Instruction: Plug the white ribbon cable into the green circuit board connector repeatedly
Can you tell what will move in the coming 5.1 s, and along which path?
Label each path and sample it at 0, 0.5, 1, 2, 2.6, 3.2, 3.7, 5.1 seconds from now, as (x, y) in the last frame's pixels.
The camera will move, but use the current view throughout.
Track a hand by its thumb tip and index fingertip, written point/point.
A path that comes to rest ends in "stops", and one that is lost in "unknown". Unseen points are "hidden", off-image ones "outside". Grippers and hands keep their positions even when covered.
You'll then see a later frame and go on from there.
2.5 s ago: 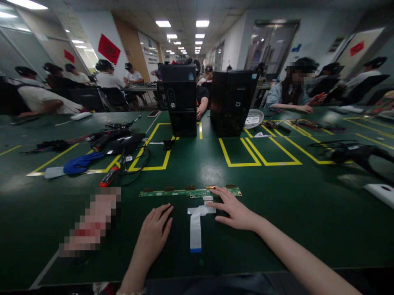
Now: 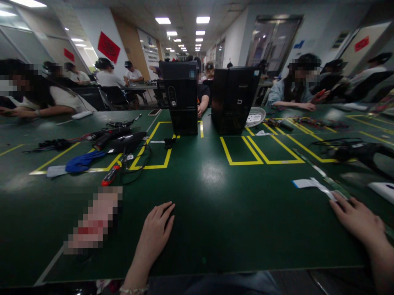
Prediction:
white ribbon cable with blue tip: (313, 184) (312, 182) (312, 188) (313, 200) (207, 222) (196, 229) (195, 225) (196, 226)
long green circuit board: (327, 179) (326, 177) (328, 179) (333, 182) (333, 182) (333, 182) (333, 182) (311, 189)
left hand: (172, 216)/(176, 205) (171, 216)/(175, 205) (172, 216)/(175, 205) (173, 215)/(175, 204) (172, 216)/(175, 205) (189, 233)/(201, 223) (190, 229)/(202, 220) (193, 226)/(201, 216)

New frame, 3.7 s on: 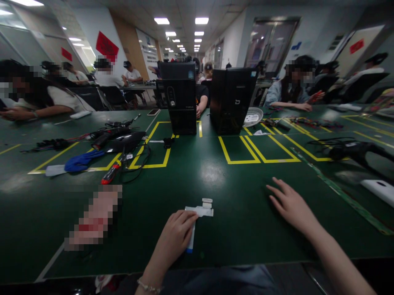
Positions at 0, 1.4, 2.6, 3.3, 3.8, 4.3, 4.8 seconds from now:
long green circuit board: (324, 179) (306, 187) (290, 191) (210, 184) (194, 182) stops
right hand: (272, 197)/(268, 188) (320, 217)/(322, 203) (319, 207)/(322, 197) (240, 195)/(237, 183) (223, 195)/(222, 183) (225, 190)/(220, 184) (225, 198)/(218, 185)

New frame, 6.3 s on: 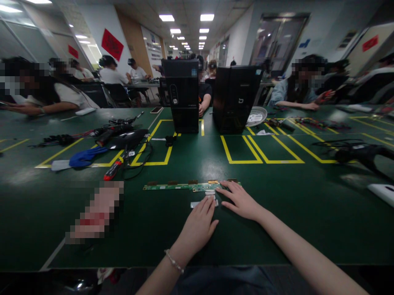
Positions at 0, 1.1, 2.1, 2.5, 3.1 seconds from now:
left hand: (216, 221)/(216, 202) (216, 218)/(216, 199) (212, 211)/(217, 198) (192, 213)/(196, 201) (178, 213)/(184, 202)

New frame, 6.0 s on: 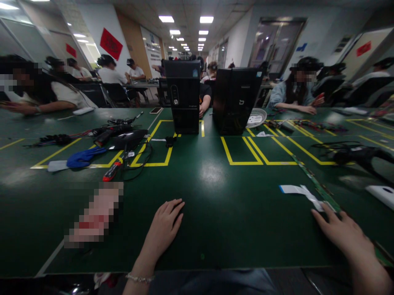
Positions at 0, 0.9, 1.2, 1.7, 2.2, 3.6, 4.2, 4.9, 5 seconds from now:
white ribbon cable with blue tip: (303, 191) (311, 185) (314, 184) (316, 191) (318, 194) (194, 227) (195, 224) stops
long green circuit board: (319, 185) (324, 180) (326, 179) (327, 178) stops
left hand: (180, 214)/(186, 203) (180, 214)/(185, 202) (180, 214)/(185, 203) (180, 214)/(185, 202) (180, 214)/(185, 203) (180, 213)/(185, 203) (197, 220)/(205, 210) (200, 223)/(206, 211) (200, 223)/(206, 211)

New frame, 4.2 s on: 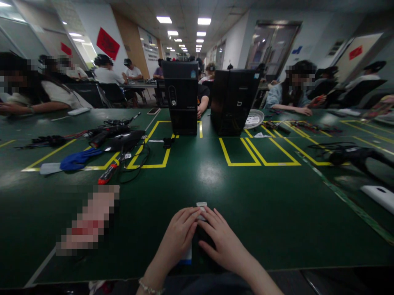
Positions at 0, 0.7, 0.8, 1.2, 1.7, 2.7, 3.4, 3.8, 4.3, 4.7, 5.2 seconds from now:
long green circuit board: (326, 181) (327, 181) (326, 180) (326, 181) (297, 188) (294, 200) (218, 186) (192, 185) stops
left hand: (195, 223)/(204, 212) (198, 226)/(204, 213) (198, 226)/(204, 213) (198, 226)/(204, 213) (198, 226)/(204, 213) (198, 226)/(204, 213) (199, 226)/(205, 213) (199, 226)/(205, 213) (199, 226)/(205, 214) (199, 226)/(205, 215) (206, 229)/(211, 215)
right hand: (203, 243)/(195, 221) (348, 213)/(380, 219) (349, 211)/(376, 217) (343, 209)/(362, 213) (329, 216)/(339, 206) (339, 223)/(345, 221) (250, 199)/(252, 189) (223, 201)/(224, 188) (227, 196)/(222, 191) (221, 199)/(214, 191) (221, 202)/(214, 190)

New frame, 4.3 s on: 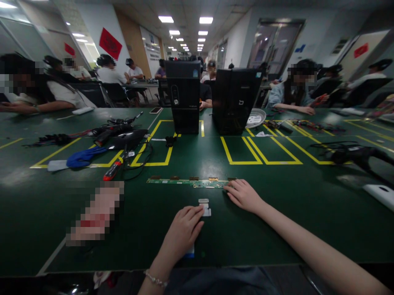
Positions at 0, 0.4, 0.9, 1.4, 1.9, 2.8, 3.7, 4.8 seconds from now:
white ribbon cable with blue tip: (196, 222) (196, 223) (202, 224) (201, 222) (199, 211) stops
left hand: (201, 222)/(207, 210) (200, 222)/(207, 212) (208, 225)/(212, 212) (215, 227)/(217, 210) (213, 217)/(216, 202) (215, 216)/(214, 198) (211, 214)/(215, 199) (208, 214)/(215, 198)
right hand: (228, 193)/(224, 188) (222, 196)/(216, 188) (222, 199)/(216, 187) (222, 204)/(214, 189) (222, 200)/(215, 188) unknown

